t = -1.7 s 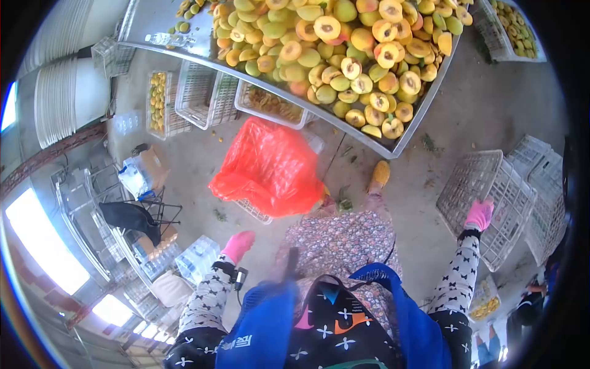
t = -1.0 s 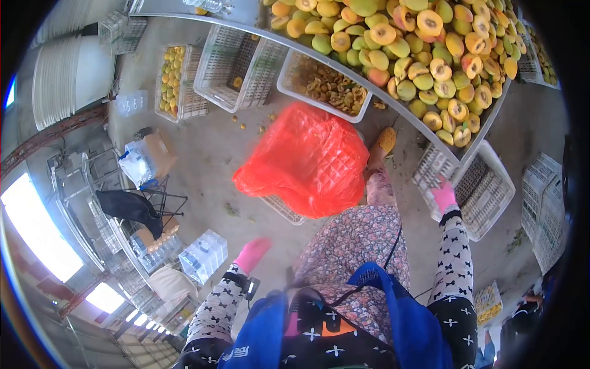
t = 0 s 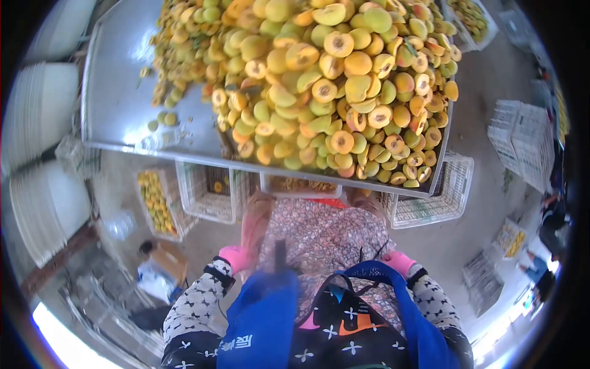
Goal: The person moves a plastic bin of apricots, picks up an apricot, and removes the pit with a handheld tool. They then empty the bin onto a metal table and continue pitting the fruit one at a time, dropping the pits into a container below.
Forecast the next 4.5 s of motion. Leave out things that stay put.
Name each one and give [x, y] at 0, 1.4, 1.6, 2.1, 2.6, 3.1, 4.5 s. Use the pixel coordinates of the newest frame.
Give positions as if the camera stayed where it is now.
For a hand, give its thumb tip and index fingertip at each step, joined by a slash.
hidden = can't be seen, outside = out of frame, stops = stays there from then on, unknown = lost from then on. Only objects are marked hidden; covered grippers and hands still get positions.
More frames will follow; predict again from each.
wooden-handled pitting knife: [224, 144] [239, 180] [308, 199] [370, 183] [330, 195] [315, 196] [310, 204]
yellow apricot half: hidden hidden hidden [336, 144] [310, 181] [298, 196] [304, 203]
left hand: [251, 262]/[245, 261] [240, 176]/[233, 163] [315, 209]/[313, 198] [345, 155]/[347, 134] [311, 182]/[315, 171] [299, 198]/[300, 184] [305, 204]/[304, 191]
right hand: [376, 270]/[381, 268] [311, 222]/[309, 212] [311, 217]/[316, 203] [358, 196]/[358, 188] [327, 208]/[330, 198] [314, 208]/[319, 198] [308, 216]/[311, 208]

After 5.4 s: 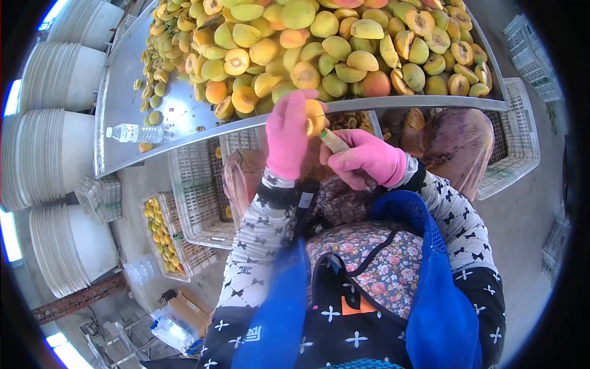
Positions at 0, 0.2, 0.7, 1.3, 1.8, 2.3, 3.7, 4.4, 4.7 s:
wooden-handled pitting knife: [333, 140] [332, 141] [340, 143] [312, 132] [307, 127] [307, 148] [339, 124] [330, 139] [326, 150]
yellow apricot half: [311, 117] [290, 113] hidden hidden hidden hidden hidden hidden hidden
yellow apricot half: [244, 100] [244, 100] [244, 95] [284, 126] [283, 131] [284, 127] [316, 115] [317, 130] [318, 128]
left hand: [296, 96]/[308, 94] [274, 104]/[276, 97] [248, 99]/[231, 86] [285, 115]/[278, 96] [268, 113]/[275, 102] [270, 102]/[285, 103] [323, 118]/[313, 94] [307, 104]/[308, 105] [305, 100]/[314, 107]
right hand: [336, 169]/[330, 166] [341, 161]/[344, 152] [342, 158]/[348, 145] [318, 147]/[315, 122] [319, 140]/[315, 127] [307, 175]/[309, 168] [338, 140]/[343, 118] [335, 159]/[338, 140] [325, 166]/[331, 153]

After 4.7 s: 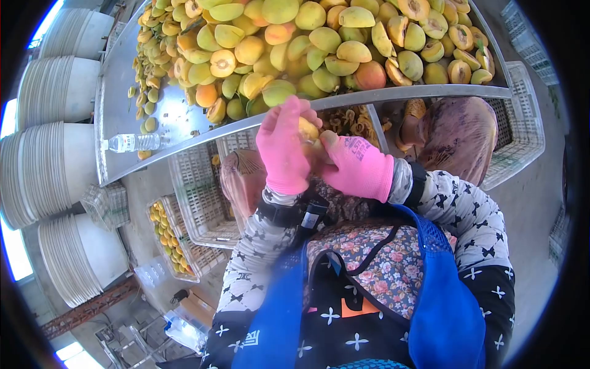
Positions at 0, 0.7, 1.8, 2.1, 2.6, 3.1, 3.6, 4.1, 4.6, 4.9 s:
wooden-handled pitting knife: [319, 150] [327, 152] [334, 161] [337, 161] [351, 124] [312, 127] [304, 143] [314, 130] [313, 140] [313, 141]
yellow apricot half: [307, 130] [314, 129] [314, 142] [211, 170] hidden hidden hidden hidden hidden hidden
yellow apricot half: [255, 84] [255, 84] [255, 84] [255, 84] [245, 83] [281, 123] [283, 127] [290, 133] [285, 135] [288, 138]
left hand: [291, 102]/[302, 108] [300, 103]/[315, 116] [308, 103]/[328, 129] [207, 143]/[220, 145] [250, 83]/[243, 69] [272, 113]/[280, 97] [275, 111]/[277, 103] [306, 141]/[288, 103] [262, 119]/[275, 102] [274, 120]/[283, 106]
right hand: [318, 168]/[325, 153] [327, 176]/[327, 172] [339, 194]/[340, 190] [343, 179]/[349, 171] [350, 141]/[353, 120] [314, 142]/[311, 114] [307, 164]/[310, 143] [321, 134]/[320, 118] [316, 157]/[318, 135] [319, 160]/[320, 136]

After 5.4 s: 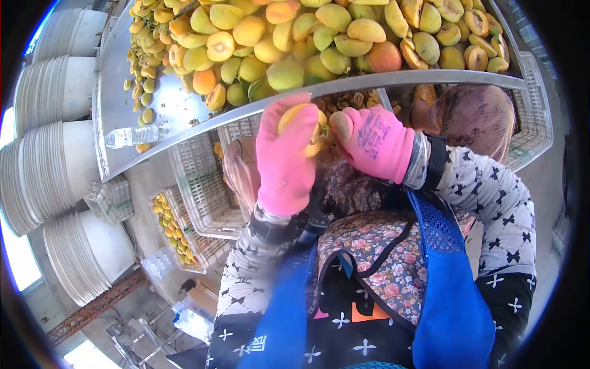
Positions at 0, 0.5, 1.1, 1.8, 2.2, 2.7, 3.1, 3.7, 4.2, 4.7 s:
wooden-handled pitting knife: [329, 135] [319, 125] [311, 132] [304, 129] [302, 155] [308, 152] [316, 133] [297, 141] [302, 149] [299, 142]
yellow apricot half: [305, 129] [295, 124] [287, 117] [289, 118] [295, 123] [295, 128] [276, 126] [264, 136] [266, 146] [272, 132]
left hand: [306, 111]/[302, 100] [303, 124]/[287, 93] [289, 104]/[276, 92] [279, 100]/[273, 87] [290, 107]/[299, 95] [279, 105]/[293, 97] [283, 114]/[272, 99] [244, 127]/[268, 106] [248, 130]/[270, 113] [270, 127]/[271, 116]
right hand: [337, 144]/[338, 126] [326, 140]/[328, 123] [316, 151]/[319, 134] [303, 150]/[302, 128] [303, 182]/[306, 170] [308, 177]/[309, 166] [309, 157]/[318, 142] [299, 158]/[289, 129] [302, 164]/[306, 146] [304, 163]/[306, 144]

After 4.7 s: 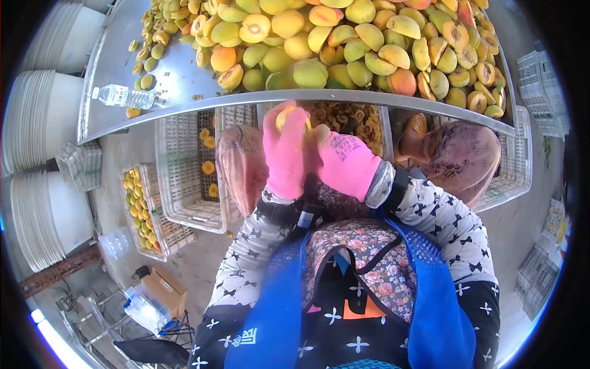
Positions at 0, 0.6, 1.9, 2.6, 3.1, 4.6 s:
wooden-handled pitting knife: [313, 138] [330, 135] [361, 118] [434, 314] [494, 203] [325, 135]
yellow apricot half: [294, 121] [295, 135] [301, 155] hidden hidden hidden
orange apricot half: [223, 58] [223, 58] [223, 58] [223, 58] [218, 57] [296, 117]
left hand: [292, 115]/[291, 107] [305, 130]/[296, 115] [287, 135]/[302, 132] [171, 146]/[166, 145] [230, 56]/[214, 45] [291, 106]/[298, 87]
right hand: [313, 159]/[318, 142] [316, 159]/[326, 144] [348, 135]/[339, 132] outside [452, 314]/[394, 301] [320, 157]/[327, 132]

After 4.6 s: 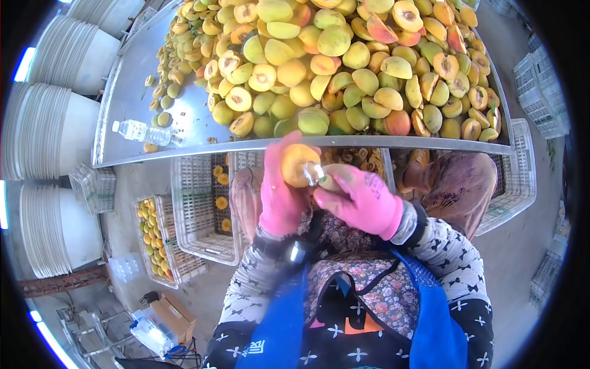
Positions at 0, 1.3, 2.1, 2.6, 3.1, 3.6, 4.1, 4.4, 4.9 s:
wooden-handled pitting knife: [324, 181] [336, 189] [357, 198] [371, 161] [334, 158] [334, 159] [330, 163] [335, 171] [331, 179]
orange apricot half: [300, 165] [318, 176] [234, 193] hidden hidden hidden hidden hidden hidden
yellow apricot half: [239, 99] [239, 99] [239, 99] [236, 94] [265, 118] [318, 144] [319, 149] [328, 158] [327, 162]
left hand: [295, 156]/[301, 138] [316, 159]/[325, 153] [240, 169]/[239, 163] [250, 95]/[231, 98] [257, 113]/[263, 93] [311, 132]/[316, 120] [328, 145]/[322, 124] [322, 144]/[326, 128] [330, 155]/[327, 141]
right hand: [320, 200]/[326, 178] [331, 205]/[341, 191] [356, 213]/[363, 204] [370, 178]/[372, 161] [337, 182]/[339, 151] [336, 176]/[346, 160] [335, 176]/[334, 161] [340, 180]/[343, 168] [334, 191]/[340, 175]

